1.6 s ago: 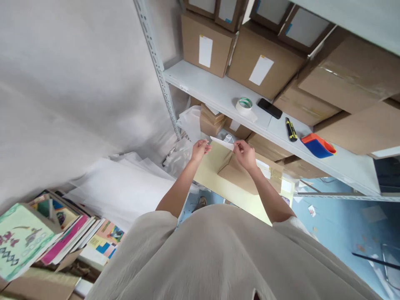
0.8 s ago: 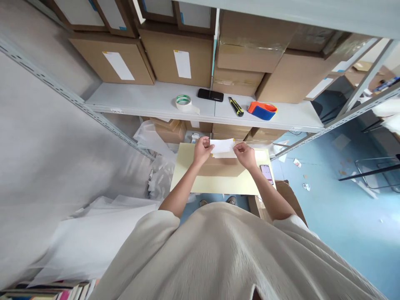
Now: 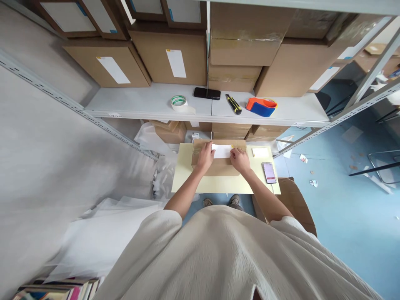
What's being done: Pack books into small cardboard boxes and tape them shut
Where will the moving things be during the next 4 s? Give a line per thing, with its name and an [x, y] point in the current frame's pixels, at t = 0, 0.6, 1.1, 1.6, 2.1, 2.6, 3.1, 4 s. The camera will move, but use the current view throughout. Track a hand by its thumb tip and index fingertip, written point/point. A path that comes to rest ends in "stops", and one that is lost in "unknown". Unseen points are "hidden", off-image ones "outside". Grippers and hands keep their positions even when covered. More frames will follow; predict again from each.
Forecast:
white shipping label: [222, 151] [221, 151] [221, 152] [223, 151] [224, 155] [279, 171] [358, 229] [330, 222]
small taped cardboard box: [221, 158] [221, 158] [221, 158] [222, 157] [221, 159] [269, 169] [340, 223] [324, 222]
left hand: [214, 150]/[215, 144] [218, 157]/[222, 149] [213, 159]/[211, 148] [200, 162]/[197, 152] [201, 166]/[198, 155] [246, 181]/[247, 169] [313, 214]/[322, 207] [313, 213]/[313, 210]
right hand: [233, 154]/[229, 154] [222, 157]/[221, 149] [229, 156]/[233, 146] [241, 158]/[247, 154] [243, 162]/[248, 167] [307, 193]/[313, 201] [391, 270]/[387, 273] [338, 245]/[342, 251]

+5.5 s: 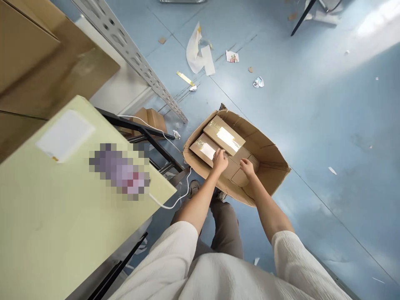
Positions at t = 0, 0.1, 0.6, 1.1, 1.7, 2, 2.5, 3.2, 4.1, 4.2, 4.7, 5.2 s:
left hand: [224, 159]/[227, 151] [226, 160]/[229, 152] [208, 189]/[220, 171] [101, 269]/[109, 234] outside outside outside outside outside outside outside unknown
right hand: [240, 160]/[240, 159] [242, 161]/[242, 160] [244, 173]/[243, 171] [158, 215]/[172, 195] outside outside outside outside outside outside outside outside

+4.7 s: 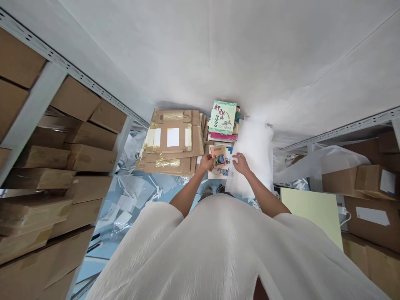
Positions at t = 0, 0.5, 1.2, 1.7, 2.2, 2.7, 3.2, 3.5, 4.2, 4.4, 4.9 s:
small orange book: [219, 157] [231, 165] [288, 220] [308, 247] [310, 246] [309, 239] [309, 239] [310, 240] [317, 236] [318, 231] [312, 218]
right hand: [233, 160]/[230, 157] [236, 169]/[235, 167] [289, 232]/[286, 227] [307, 258]/[303, 253] [306, 253]/[304, 248] [303, 248]/[301, 244] [306, 246]/[301, 243] [308, 244]/[301, 242] [324, 242]/[317, 243] [326, 238]/[320, 237] [310, 226]/[308, 226]

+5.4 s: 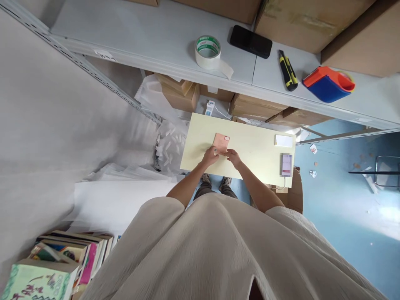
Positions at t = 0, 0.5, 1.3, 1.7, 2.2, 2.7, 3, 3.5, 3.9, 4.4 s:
small orange book: [221, 143] [234, 148] [229, 147] [221, 145] [211, 139] [202, 128] stops
left hand: [217, 156]/[218, 149] [230, 160]/[231, 151] [217, 147]/[218, 145] [216, 162]/[222, 155] [209, 157]/[213, 148] [199, 148]/[203, 136] [197, 145]/[201, 133] [197, 143]/[201, 135] [209, 147]/[212, 141] [226, 151]/[229, 145]
right hand: [224, 153]/[226, 151] [239, 155]/[239, 153] [232, 150]/[233, 152] [226, 161]/[222, 155] [218, 159]/[213, 147] [210, 149]/[204, 138] [207, 146]/[202, 136] [221, 146]/[217, 141] [265, 138]/[263, 131] [324, 105]/[336, 85]

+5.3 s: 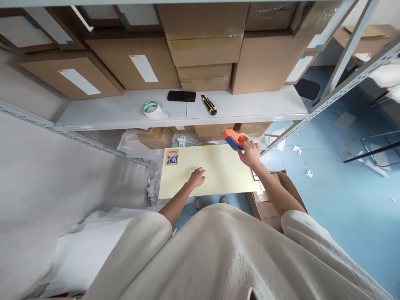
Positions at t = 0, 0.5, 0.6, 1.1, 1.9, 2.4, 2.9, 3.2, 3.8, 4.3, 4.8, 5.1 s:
orange and blue tape dispenser: [235, 140] [238, 168] [240, 167] [240, 168] [244, 171] stops
white foam sheet: hidden hidden hidden hidden hidden [131, 239] [131, 239] [131, 239] [128, 244] [129, 245] [146, 224] [167, 199]
left hand: [203, 176]/[206, 172] [202, 181]/[204, 177] [202, 181]/[205, 177] [203, 181]/[205, 177] [181, 216]/[180, 208] [157, 254]/[157, 243] [146, 266]/[147, 251] [147, 266]/[148, 250] [143, 265]/[142, 252] [145, 264]/[143, 248] [159, 228]/[158, 218] [174, 209]/[173, 200]
right hand: [239, 150]/[238, 144] [237, 176]/[237, 172] [238, 176]/[237, 172] [237, 173]/[238, 170] [200, 186]/[197, 186] [171, 224]/[170, 224] [152, 244]/[154, 238] [150, 244]/[152, 239] [158, 238]/[160, 236] [166, 234]/[165, 231] [183, 207]/[180, 198] [199, 190]/[196, 183]

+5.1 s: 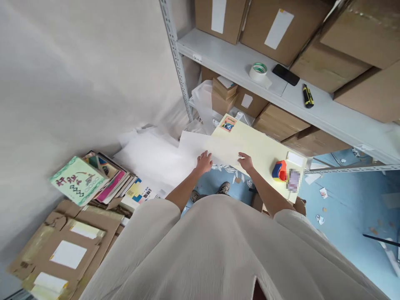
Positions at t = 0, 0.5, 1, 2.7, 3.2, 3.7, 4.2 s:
small orange book: [228, 124] [228, 124] [228, 124] [230, 123] [242, 138] [240, 152] [240, 150]
white foam sheet: [211, 150] [230, 151] [235, 149] [236, 140] stops
left hand: [211, 161]/[212, 154] [228, 161]/[228, 155] [228, 162]/[229, 155] [224, 126]/[226, 126] [234, 141]/[234, 141] [232, 154]/[232, 154] [232, 156]/[237, 148]
right hand: [239, 160]/[237, 154] [255, 162]/[253, 157] [257, 163]/[256, 159] [229, 128]/[229, 128] [243, 142]/[243, 145] [245, 160]/[244, 159] [254, 164]/[255, 163]

